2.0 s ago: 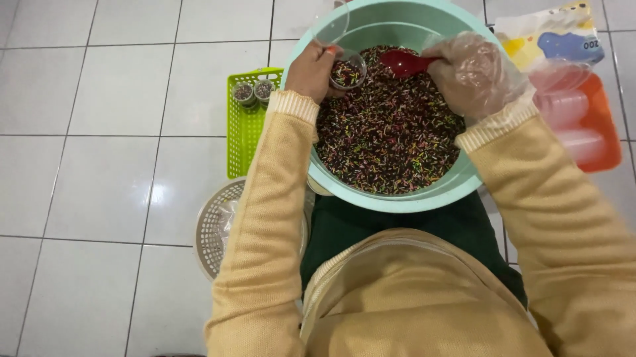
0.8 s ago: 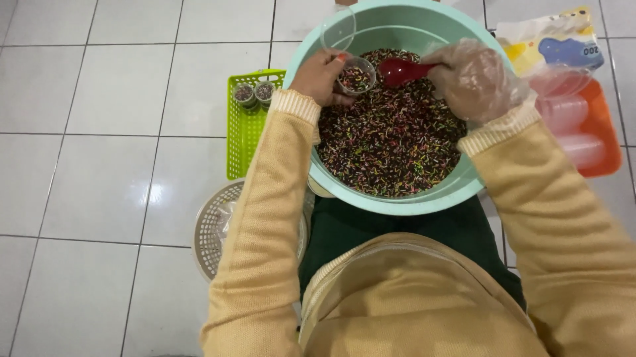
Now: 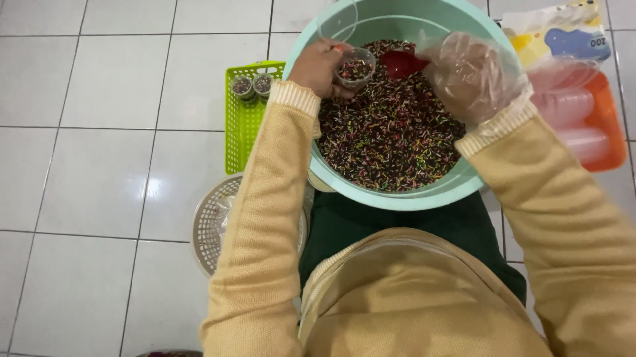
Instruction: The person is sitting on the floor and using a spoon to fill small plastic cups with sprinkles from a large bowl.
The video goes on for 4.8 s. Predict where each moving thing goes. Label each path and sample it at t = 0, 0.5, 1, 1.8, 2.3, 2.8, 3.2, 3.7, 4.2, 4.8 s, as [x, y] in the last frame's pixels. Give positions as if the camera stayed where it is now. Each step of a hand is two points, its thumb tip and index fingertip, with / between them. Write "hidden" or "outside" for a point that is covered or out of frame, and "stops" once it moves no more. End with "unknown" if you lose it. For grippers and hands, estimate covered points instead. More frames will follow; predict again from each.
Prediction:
red plastic spoon: [407, 63] [404, 38] [410, 60] [409, 27] [412, 64] [414, 20] [418, 55] [412, 29] [410, 53] [415, 27]
small clear plastic cup with hinged lid: [355, 67] [355, 70] [354, 67] [356, 68] [353, 67] [352, 63] [353, 62] [355, 61] [355, 61] [357, 54]
left hand: [342, 53]/[352, 54] [344, 54]/[353, 54] [343, 57]/[351, 52] [346, 49]/[358, 53] [350, 94]/[350, 50] [344, 38]/[349, 39] [346, 54]/[352, 40] [356, 43]/[350, 32] [343, 36]/[352, 36] [344, 28]/[347, 30]
right hand: [435, 43]/[426, 27] [441, 36]/[423, 36] [441, 50]/[431, 48] [450, 30]/[436, 31] [458, 18]/outside [451, 31]/outside [444, 21]/outside [436, 35]/[425, 22] [443, 43]/[429, 28] [443, 35]/[431, 19]

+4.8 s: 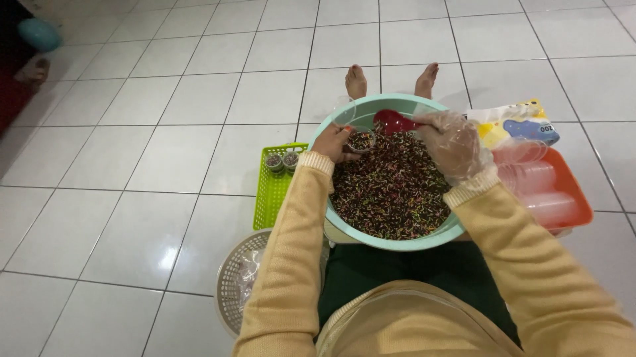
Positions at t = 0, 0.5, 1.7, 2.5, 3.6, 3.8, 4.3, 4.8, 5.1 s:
red plastic spoon: [399, 122] [399, 137] [381, 122] [405, 143] [404, 142] [402, 156] [399, 128] [405, 145] [402, 157]
left hand: [350, 123]/[354, 124] [350, 129]/[354, 126] [354, 135]/[360, 130] [349, 127]/[356, 127] [347, 132]/[355, 130] stops
right hand: [419, 127]/[409, 118] [412, 115]/[403, 110] [419, 98]/[416, 69] [427, 136]/[414, 130] [423, 140]/[414, 139] [414, 151]/[407, 141] [426, 127]/[412, 124] [401, 128]/[409, 108] [410, 155]/[405, 143]

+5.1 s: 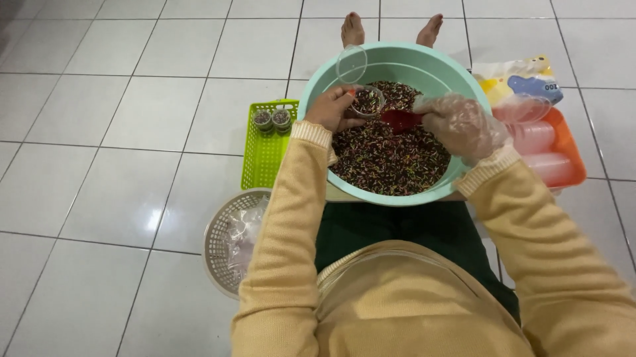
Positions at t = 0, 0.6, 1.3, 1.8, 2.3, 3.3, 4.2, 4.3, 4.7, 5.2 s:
red plastic spoon: [405, 120] [390, 86] [396, 121] [411, 95] [391, 83] [412, 87] [431, 108] [435, 96] [414, 79] [419, 126]
right hand: [415, 118]/[411, 105] [421, 68]/[418, 60] [422, 118]/[406, 109] [446, 89]/[431, 89] [422, 71]/[413, 61] [445, 86]/[429, 85] [448, 108]/[435, 100] [455, 98]/[439, 91] [432, 65]/[438, 48] [432, 116]/[420, 114]

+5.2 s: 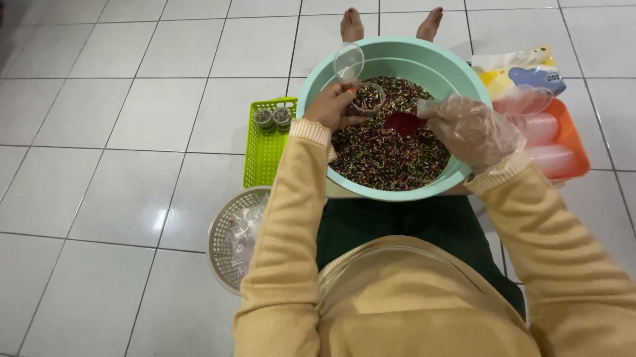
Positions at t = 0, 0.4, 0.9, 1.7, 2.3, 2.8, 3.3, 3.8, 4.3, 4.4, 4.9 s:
red plastic spoon: [409, 123] [420, 91] [411, 73] [402, 114] stops
small clear plastic cup with hinged lid: [368, 98] [369, 97] [368, 97] [380, 100] [403, 137] [412, 153] [415, 158] [411, 159] [410, 155] [410, 153] [408, 141]
left hand: [355, 92]/[361, 86] [356, 90]/[358, 78] [358, 91]/[362, 75] [368, 84]/[377, 68] [387, 126]/[402, 111] [400, 150]/[412, 122] [402, 163]/[414, 131] [398, 158]/[411, 130] [400, 163]/[406, 126] [401, 161]/[404, 123] [400, 151]/[400, 117]
right hand: [428, 113]/[416, 111] [452, 84]/[439, 84] [444, 67]/[433, 70] [418, 104]/[408, 84] [426, 146]/[428, 100] [428, 148]/[430, 106] [442, 183]/[437, 142] [421, 180]/[426, 154] [423, 174]/[420, 137] [425, 174]/[417, 137] [410, 151]/[410, 122]

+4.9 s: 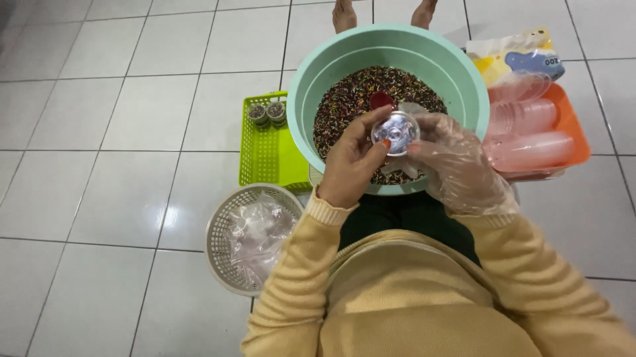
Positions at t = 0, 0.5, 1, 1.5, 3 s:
small clear plastic cup with hinged lid: [396, 135] [403, 141] [396, 131] [387, 148] [388, 154]
left hand: [388, 145]/[387, 110] [389, 142]/[388, 119] [384, 137]/[383, 111] [373, 129]/[372, 137] [369, 141]/[375, 125]
right hand: [397, 145]/[398, 115] [411, 130]/[400, 120] [401, 144]/[400, 114] [391, 159]/[381, 129] [398, 155]/[391, 135]

